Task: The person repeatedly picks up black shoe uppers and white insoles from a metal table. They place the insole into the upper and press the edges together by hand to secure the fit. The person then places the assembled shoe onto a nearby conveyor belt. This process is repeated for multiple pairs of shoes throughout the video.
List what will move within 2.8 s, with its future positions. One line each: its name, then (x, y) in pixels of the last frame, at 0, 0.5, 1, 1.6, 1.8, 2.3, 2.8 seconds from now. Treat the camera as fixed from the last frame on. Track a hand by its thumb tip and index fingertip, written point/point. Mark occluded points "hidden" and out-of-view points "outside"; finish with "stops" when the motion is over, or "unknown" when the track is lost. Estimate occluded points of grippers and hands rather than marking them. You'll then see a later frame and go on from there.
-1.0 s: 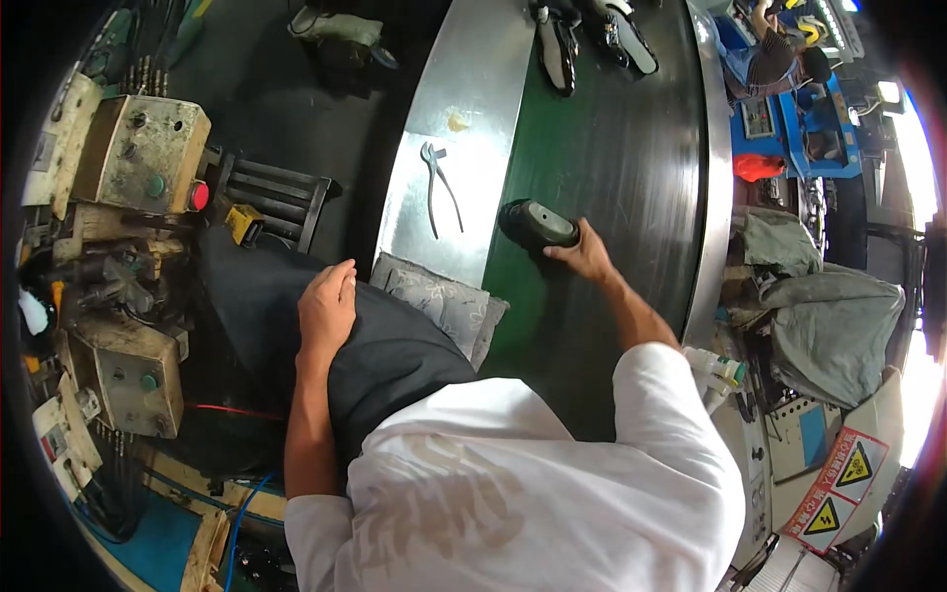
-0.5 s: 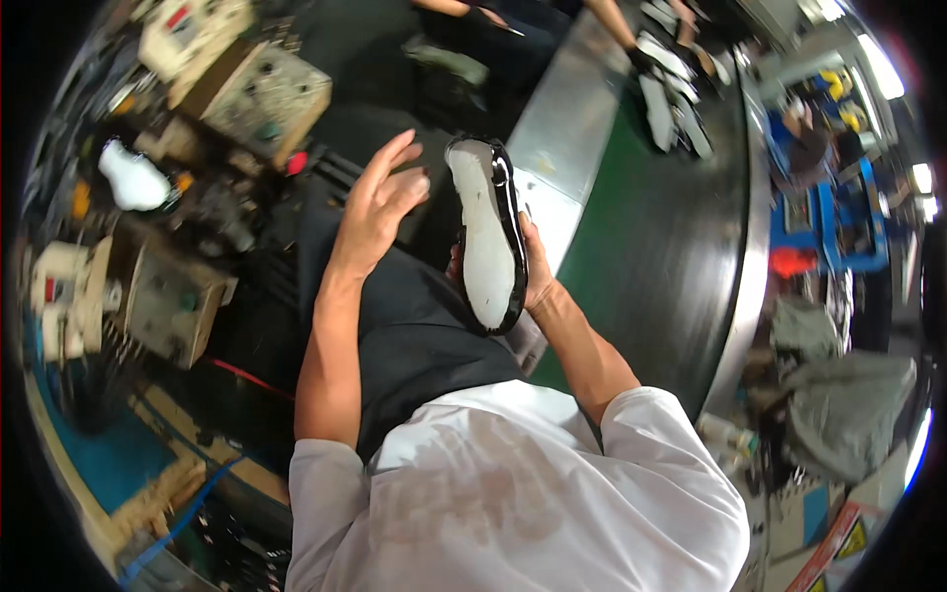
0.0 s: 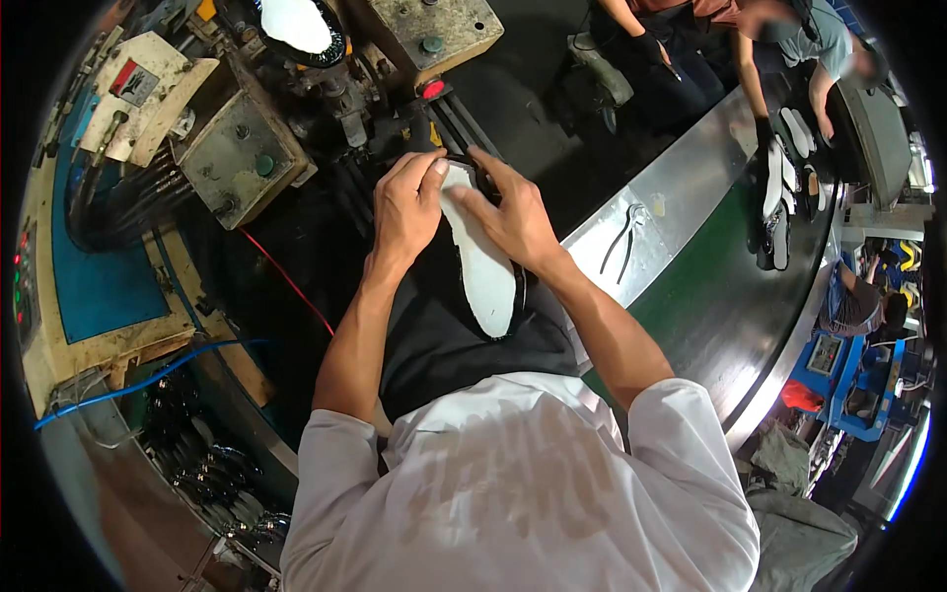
black shoe with white insole: (481, 252) (484, 255) (469, 216) (460, 215) (458, 209) (491, 65) outside
glossy black shoe with white insole and crimped edges: (297, 22) (297, 22) (297, 22) (297, 22) (297, 22) (297, 3) (169, 83)
left hand: (441, 164)/(441, 153) (442, 187)/(458, 155) (428, 156)/(428, 155) (417, 163)/(420, 160) (411, 164)/(411, 160) (271, 21)/(286, 25) (202, 150)/(213, 105)
right hand: (463, 192)/(483, 146) (478, 193)/(485, 157) (474, 299)/(459, 244) (475, 294)/(451, 250) (481, 287)/(456, 246) (505, 162)/(486, 106) (321, 47)/(294, 10)

